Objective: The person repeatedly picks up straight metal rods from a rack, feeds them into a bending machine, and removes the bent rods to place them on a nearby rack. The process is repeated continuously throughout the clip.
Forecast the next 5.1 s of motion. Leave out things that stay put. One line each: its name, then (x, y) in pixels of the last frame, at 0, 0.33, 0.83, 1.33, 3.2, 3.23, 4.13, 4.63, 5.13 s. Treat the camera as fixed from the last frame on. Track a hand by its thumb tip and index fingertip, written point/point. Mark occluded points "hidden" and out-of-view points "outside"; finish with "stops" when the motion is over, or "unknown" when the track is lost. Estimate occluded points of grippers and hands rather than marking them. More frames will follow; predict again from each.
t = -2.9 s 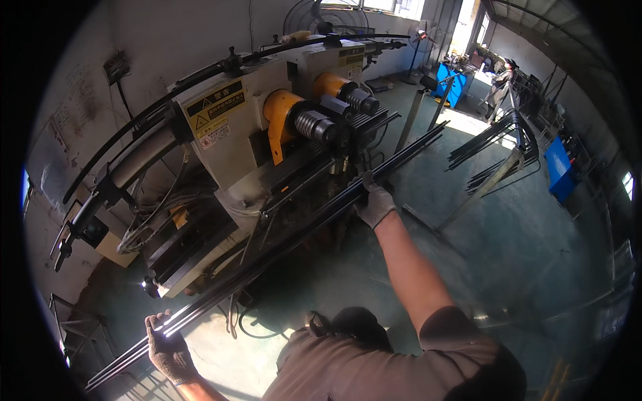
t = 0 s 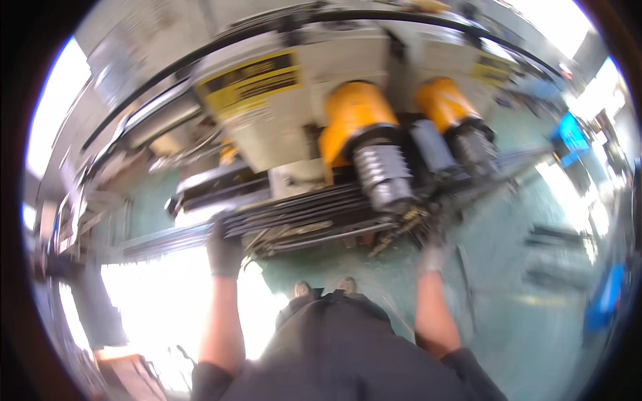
bundle of dark metal rods: (341, 200) (312, 205) (267, 216) (298, 215) (357, 190) (356, 190) (415, 177) (422, 178) (422, 180)
left hand: (231, 224)/(227, 211) (236, 214)/(250, 207) (137, 245)/(141, 238) (145, 254)/(130, 241) (214, 243)/(213, 236) (209, 241)/(208, 234) (141, 68)/(144, 54) outside (421, 3)/outside
right hand: (435, 222)/(431, 219) (403, 241)/(401, 238) (387, 290)/(388, 285) (377, 312)/(379, 306) (456, 190)/(445, 184) (458, 187)/(446, 182) (437, 154)/(435, 150) (439, 155)/(439, 151) (435, 154)/(433, 153)

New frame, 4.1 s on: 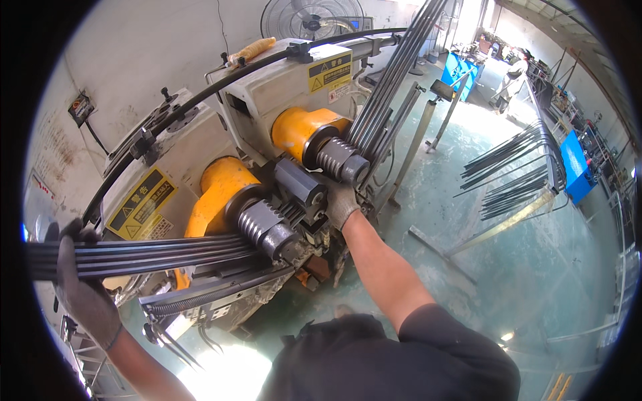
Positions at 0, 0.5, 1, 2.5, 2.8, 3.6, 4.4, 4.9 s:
bundle of dark metal rods: (291, 216) (295, 214) (297, 215) (303, 221) (306, 220) (318, 216) (499, 250) (569, 181)
left hand: (66, 240)/(62, 223) (179, 102)/(164, 89) (185, 100)/(174, 89) (151, 117)/(149, 98) (150, 123)/(147, 104) (147, 126)/(137, 118) (263, 376)/(255, 353) (448, 291)/(448, 284)
right hand: (316, 177)/(315, 174) (317, 178)/(318, 173) (314, 179)/(314, 178) (316, 189)/(312, 188) (315, 189)/(311, 190) (310, 193)/(309, 192) (485, 229)/(481, 234) (559, 184)/(560, 183)

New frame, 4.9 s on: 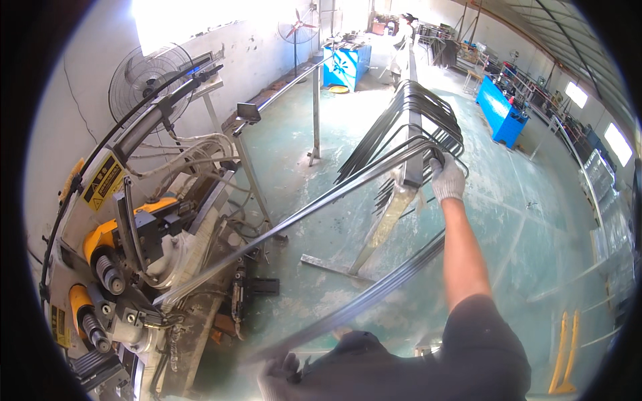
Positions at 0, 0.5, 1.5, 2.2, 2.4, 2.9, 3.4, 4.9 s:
bundle of dark metal rods: (441, 155) (425, 148) hidden hidden hidden hidden hidden hidden
left hand: (273, 359)/(278, 348) (288, 355)/(284, 352) unknown
right hand: (435, 161)/(438, 158) (407, 129)/(412, 124) (276, 395)/(275, 389) unknown

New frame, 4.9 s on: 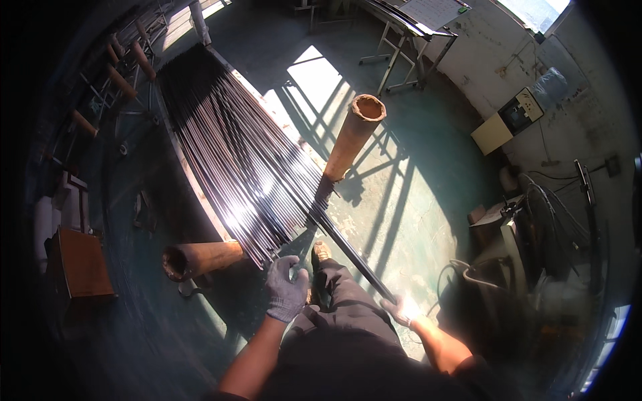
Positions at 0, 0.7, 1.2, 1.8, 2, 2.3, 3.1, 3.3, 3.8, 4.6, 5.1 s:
bundle of dark metal rods: (301, 204) (398, 323) (512, 364) (548, 361) (556, 360) (561, 357) (558, 351) (558, 353) (551, 349) (557, 320) (549, 311)
left hand: (300, 272)/(293, 264) (392, 289)/(393, 290) (525, 344)/(525, 341) (559, 296)/(559, 294) (557, 308)/(560, 302) (563, 302)/(562, 298) (556, 291)/(561, 283) (555, 304)/(559, 297) (562, 304)/(561, 299) (559, 277)/(558, 274) (548, 227)/(544, 224)
right hand: (381, 303)/(393, 308) (459, 392)/(459, 397) (506, 382)/(507, 379) (544, 378)/(544, 375) (554, 370)/(555, 367) (561, 364)/(561, 359) (559, 359)/(558, 354) (560, 359)/(558, 354) (541, 370)/(537, 365) (486, 376)/(483, 377) (486, 366)/(483, 368)

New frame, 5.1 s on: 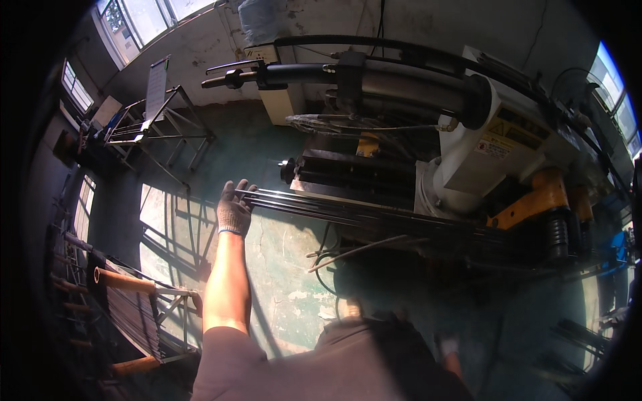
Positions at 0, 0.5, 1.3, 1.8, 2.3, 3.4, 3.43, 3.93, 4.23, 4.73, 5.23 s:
bundle of dark metal rods: (431, 227) (431, 225) (435, 227) (471, 240) (475, 274) (540, 250) (542, 251) (557, 245) (559, 244) (563, 249) (566, 249)
left hand: (228, 184)/(236, 181) (243, 193)/(246, 185) (279, 204)/(273, 191) (270, 212)/(259, 186) (357, 263)/(356, 255) (389, 247)/(388, 245) (387, 241)/(386, 238) (437, 189)/(442, 178) (483, 113)/(479, 99) (595, 142)/(582, 109) (615, 171)/(613, 150)
right hand: (436, 334)/(438, 335) (443, 333)/(444, 329) (443, 334)/(443, 334) (437, 323)/(438, 318) (466, 304)/(465, 302) (560, 261)/(552, 256) (562, 260)/(555, 254) (565, 244)/(558, 238) (563, 235)/(559, 232) stops

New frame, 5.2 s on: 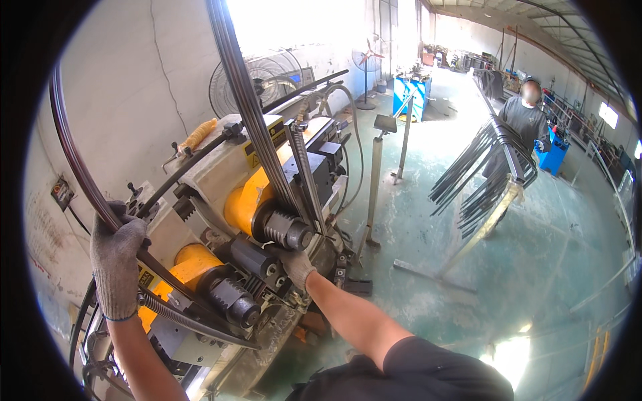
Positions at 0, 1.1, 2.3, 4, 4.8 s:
bundle of dark metal rods: (257, 287) (256, 288) (271, 286) (535, 198) hidden
left hand: (137, 223)/(126, 208) (132, 214)/(123, 205) (108, 232)/(102, 221) (405, 344)/(406, 335) (447, 356)/(437, 359)
right hand: (270, 248)/(271, 242) (270, 247)/(272, 249) (275, 259)/(273, 256) (528, 199)/(528, 202) (457, 245)/(453, 239)

